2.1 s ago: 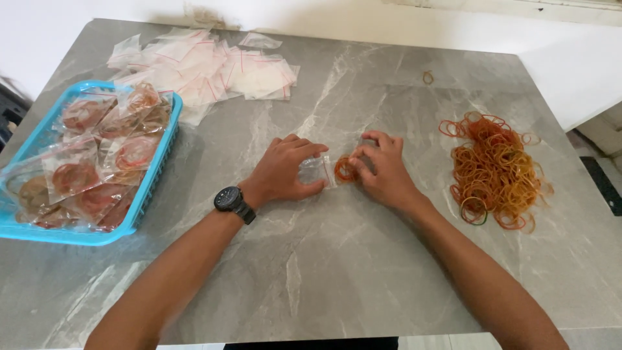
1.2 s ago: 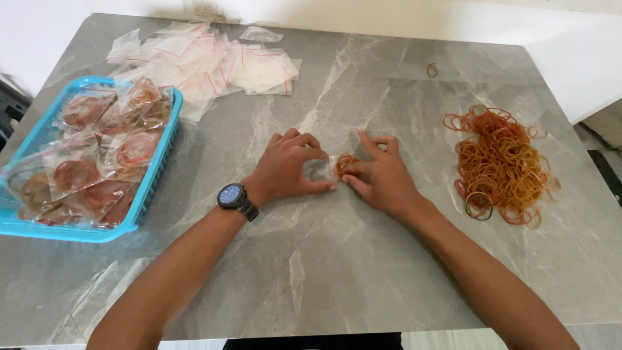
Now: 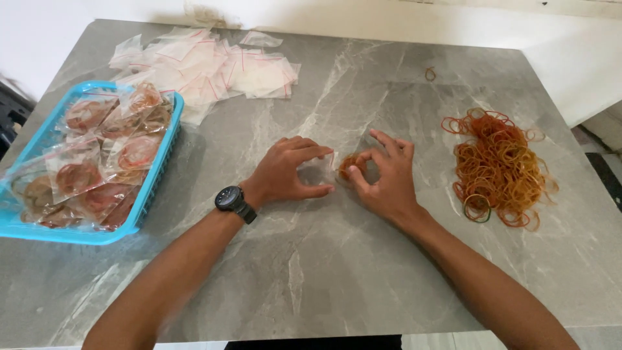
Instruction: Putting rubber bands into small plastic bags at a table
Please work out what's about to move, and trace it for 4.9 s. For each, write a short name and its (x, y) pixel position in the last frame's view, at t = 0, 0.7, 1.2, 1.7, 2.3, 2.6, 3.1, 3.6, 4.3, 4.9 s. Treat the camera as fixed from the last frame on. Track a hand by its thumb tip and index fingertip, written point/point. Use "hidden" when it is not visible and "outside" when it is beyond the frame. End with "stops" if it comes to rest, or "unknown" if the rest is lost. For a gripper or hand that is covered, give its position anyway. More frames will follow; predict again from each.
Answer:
small clear zip bag: (318, 170) (330, 171) (335, 174) (334, 183) (324, 189) (323, 189) (327, 176) (329, 176) (315, 172) (324, 177)
small bunch of orange rubber bands: (350, 166) (352, 165) (353, 164) (353, 164) (353, 164) (353, 164) (353, 164) (350, 166) (347, 168) (338, 174)
left hand: (335, 191)/(333, 152) (346, 189)/(341, 153) (347, 184)/(340, 166) (348, 186)/(344, 183) (340, 180)/(343, 187) (337, 189)/(333, 181) (343, 191)/(349, 164) (348, 189)/(353, 152) (325, 188)/(329, 151) (337, 196)/(342, 158)
right hand: (352, 171)/(361, 167) (339, 178)/(337, 175) (343, 166)/(344, 175) (355, 175)/(347, 163) (339, 187)/(339, 162) (337, 190)/(339, 181) (338, 190)/(338, 183) (337, 176)/(328, 171) (344, 178)/(343, 171) (338, 183)/(335, 180)

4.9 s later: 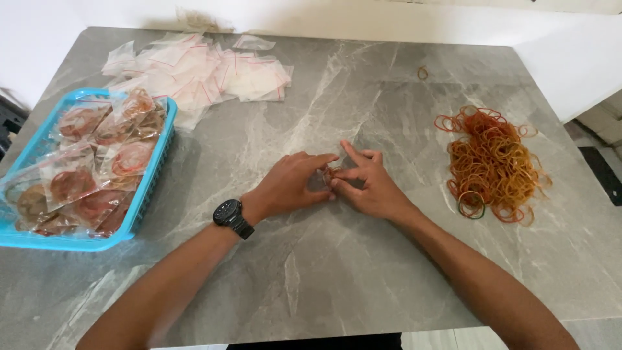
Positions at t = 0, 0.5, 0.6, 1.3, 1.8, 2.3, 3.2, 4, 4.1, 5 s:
small clear zip bag: (319, 179) (329, 183) (328, 180) (330, 178) (328, 177) (329, 178) (331, 178) (332, 180) (331, 181) (333, 186)
small bunch of orange rubber bands: (332, 175) (327, 185) (326, 181) (328, 179) (326, 178) (326, 179) (330, 181) (333, 183) (332, 185) (332, 191)
left hand: (332, 197)/(337, 159) (340, 202)/(345, 171) (336, 200)/(341, 164) (348, 196)/(344, 152) (344, 190)/(338, 146) (348, 190)/(340, 147) (328, 160)/(323, 138) (326, 163)/(326, 159) (327, 162)/(326, 161) (336, 173)/(335, 168)
right hand: (333, 184)/(330, 182) (340, 193)/(325, 190) (343, 183)/(331, 153) (338, 176)/(328, 151) (349, 167)/(336, 148) (344, 165)/(331, 153) (345, 165)/(343, 163) (344, 167)/(341, 168) (343, 167)/(342, 167) (342, 172)/(340, 172)

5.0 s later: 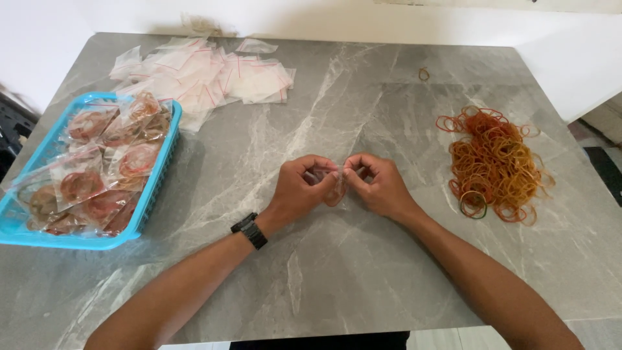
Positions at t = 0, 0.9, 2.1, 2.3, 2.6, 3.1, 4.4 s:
left hand: (338, 174)/(337, 168) (341, 175)/(339, 170) (330, 168)/(329, 170) (322, 164)/(322, 166) (324, 165)/(323, 165) (333, 172)/(332, 170) (328, 167)/(325, 166)

